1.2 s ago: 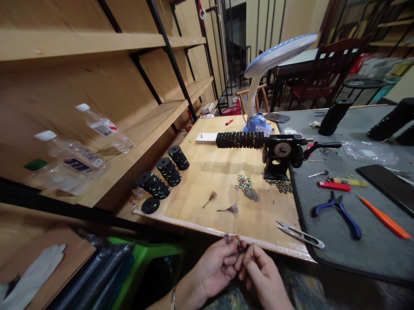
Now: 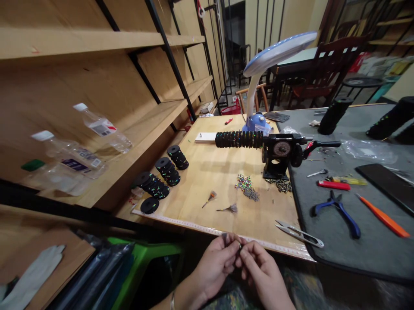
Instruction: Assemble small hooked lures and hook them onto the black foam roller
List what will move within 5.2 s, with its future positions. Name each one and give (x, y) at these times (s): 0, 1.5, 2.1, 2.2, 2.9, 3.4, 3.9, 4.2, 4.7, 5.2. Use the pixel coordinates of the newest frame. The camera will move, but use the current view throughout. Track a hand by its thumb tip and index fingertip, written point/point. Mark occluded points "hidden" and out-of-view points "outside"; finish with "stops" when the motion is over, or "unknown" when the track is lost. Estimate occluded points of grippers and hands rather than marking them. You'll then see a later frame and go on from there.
clear-tipped bundle of wire stoppers: (226, 238) (145, 207) (206, 245) (210, 246) (217, 244) (226, 248) (231, 253) (230, 254) (225, 247) (226, 249)
left hand: (241, 241)/(239, 243) (165, 226)/(161, 227) (230, 249)/(228, 261) (233, 252)/(229, 264) (232, 245)/(228, 253) (236, 250)/(230, 257) (240, 255)/(237, 267) (239, 252)/(236, 262) (236, 248)/(230, 257) (236, 250)/(231, 258)
right hand: (242, 248)/(242, 259) (236, 204)/(230, 205) (248, 223)/(242, 221) (249, 224)/(242, 220) (230, 253)/(231, 264) (241, 244)/(244, 257) (237, 249)/(238, 260) (238, 248)/(240, 260) (237, 252)/(243, 268) (235, 254)/(241, 270)

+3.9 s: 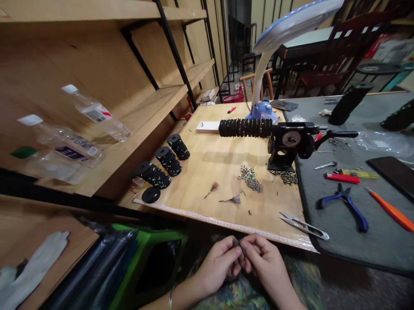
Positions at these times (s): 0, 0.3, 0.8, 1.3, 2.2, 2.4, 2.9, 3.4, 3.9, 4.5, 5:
clear-tipped bundle of wire stoppers: (235, 244) (233, 245) (229, 238) (230, 239) (233, 247) (233, 248) (235, 252) (234, 248) (230, 244) (222, 228) (217, 232)
left hand: (244, 246)/(240, 256) (244, 244)/(239, 252) (240, 240)/(233, 247) (241, 241)/(234, 248) (244, 249)/(236, 255) (245, 251)/(239, 257) (244, 256)/(240, 259) (243, 252)/(238, 258) (243, 247)/(244, 251) (230, 230)/(228, 236) (227, 233)/(220, 241)
right hand: (241, 240)/(241, 250) (242, 239)/(243, 250) (241, 243)/(246, 258) (239, 244)/(244, 259) (239, 241)/(243, 250) (241, 239)/(244, 248) (246, 237)/(248, 248) (249, 236)/(251, 245) (246, 240)/(246, 245) (244, 259)/(248, 265) (243, 248)/(245, 257)

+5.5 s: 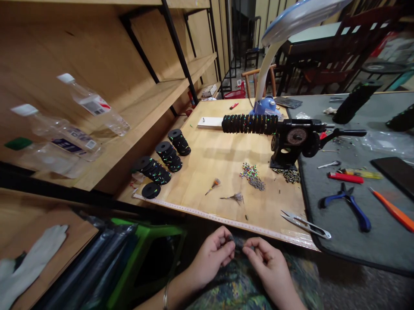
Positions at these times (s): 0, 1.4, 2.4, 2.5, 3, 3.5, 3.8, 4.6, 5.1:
clear-tipped bundle of wire stoppers: (228, 240) (227, 248) (229, 250) (229, 250) (230, 249) (228, 250) (227, 250) (227, 237) (212, 226)
left hand: (237, 241)/(230, 246) (237, 249)/(231, 252) (239, 249)/(234, 254) (241, 250)/(235, 254) (242, 248)/(237, 253) (240, 251)/(237, 253) (241, 251)/(239, 253) (234, 237)/(238, 238) (222, 226)/(225, 227)
right hand: (243, 246)/(243, 252) (250, 244)/(248, 247) (244, 247)/(242, 246) (244, 246)/(241, 247) (246, 248)/(245, 256) (247, 251)/(245, 257) (246, 251)/(244, 257) (248, 252)/(247, 261) (259, 242)/(260, 252)

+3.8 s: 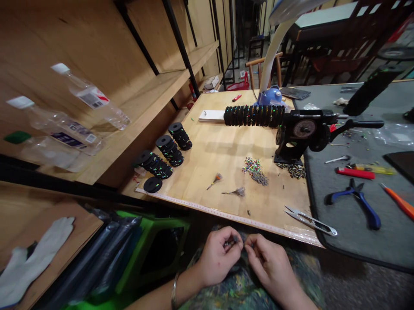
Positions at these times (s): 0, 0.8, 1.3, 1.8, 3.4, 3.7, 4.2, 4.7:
clear-tipped bundle of wire stoppers: (229, 245) (229, 232) (214, 221) (233, 229) hidden hidden (201, 175) (201, 175)
grey-tipped bundle of wire stoppers: (237, 191) (237, 191) (237, 191) (237, 191) (237, 191) (237, 191) (240, 194) (247, 230)
left hand: (243, 246)/(241, 248) (236, 232)/(240, 233) (224, 221)/(227, 222) (250, 238)/(247, 237) (210, 187)/(211, 185) (207, 180)/(208, 169) (235, 198)/(242, 191) (260, 241)/(253, 235)
right hand: (248, 246)/(246, 252) (250, 247)/(249, 256) (261, 238)/(262, 248) (258, 239)/(258, 246) unknown

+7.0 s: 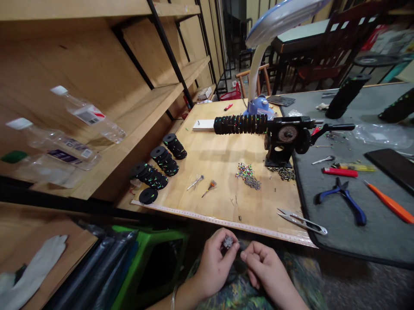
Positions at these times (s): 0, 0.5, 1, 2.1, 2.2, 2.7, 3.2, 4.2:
grey-tipped bundle of wire stoppers: (228, 243) (228, 244) (228, 243) (233, 247) (234, 249) (230, 247) (224, 244) (171, 238)
left hand: (237, 243)/(236, 247) (236, 242)/(236, 248) (236, 242)/(236, 247) (236, 248)/(238, 251) (237, 249)/(239, 252) (237, 250)/(238, 254) (237, 243)/(238, 247) (191, 247)/(198, 249)
right hand: (238, 249)/(247, 263) (240, 248)/(247, 262) (240, 248)/(247, 261) (243, 243)/(245, 252) (243, 242)/(244, 248) (250, 237)/(253, 250) (242, 242)/(242, 251) (241, 199)/(236, 203)

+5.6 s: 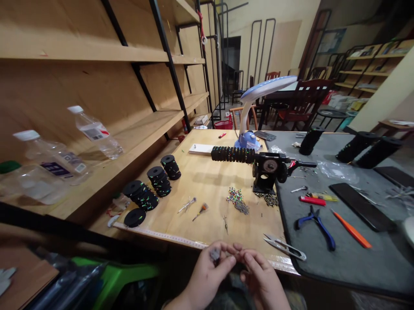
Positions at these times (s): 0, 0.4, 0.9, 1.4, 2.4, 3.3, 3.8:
grey-tipped bundle of wire stoppers: (215, 256) (214, 229) (212, 217) stops
silver thread snips: (286, 247) (286, 247) (286, 247) (286, 247) (259, 277) (263, 273) (292, 248)
left hand: (238, 255)/(235, 256) (221, 237)/(220, 237) (225, 235)/(226, 233) (247, 249)/(241, 254) (240, 255)/(241, 263) (245, 264)/(247, 274) (231, 249)/(230, 257)
right hand: (244, 254)/(241, 257) (249, 254)/(244, 255) (246, 256)/(239, 258) (247, 261)/(242, 255) (262, 270)/(249, 286) (263, 269)/(254, 284) (253, 252)/(249, 234)

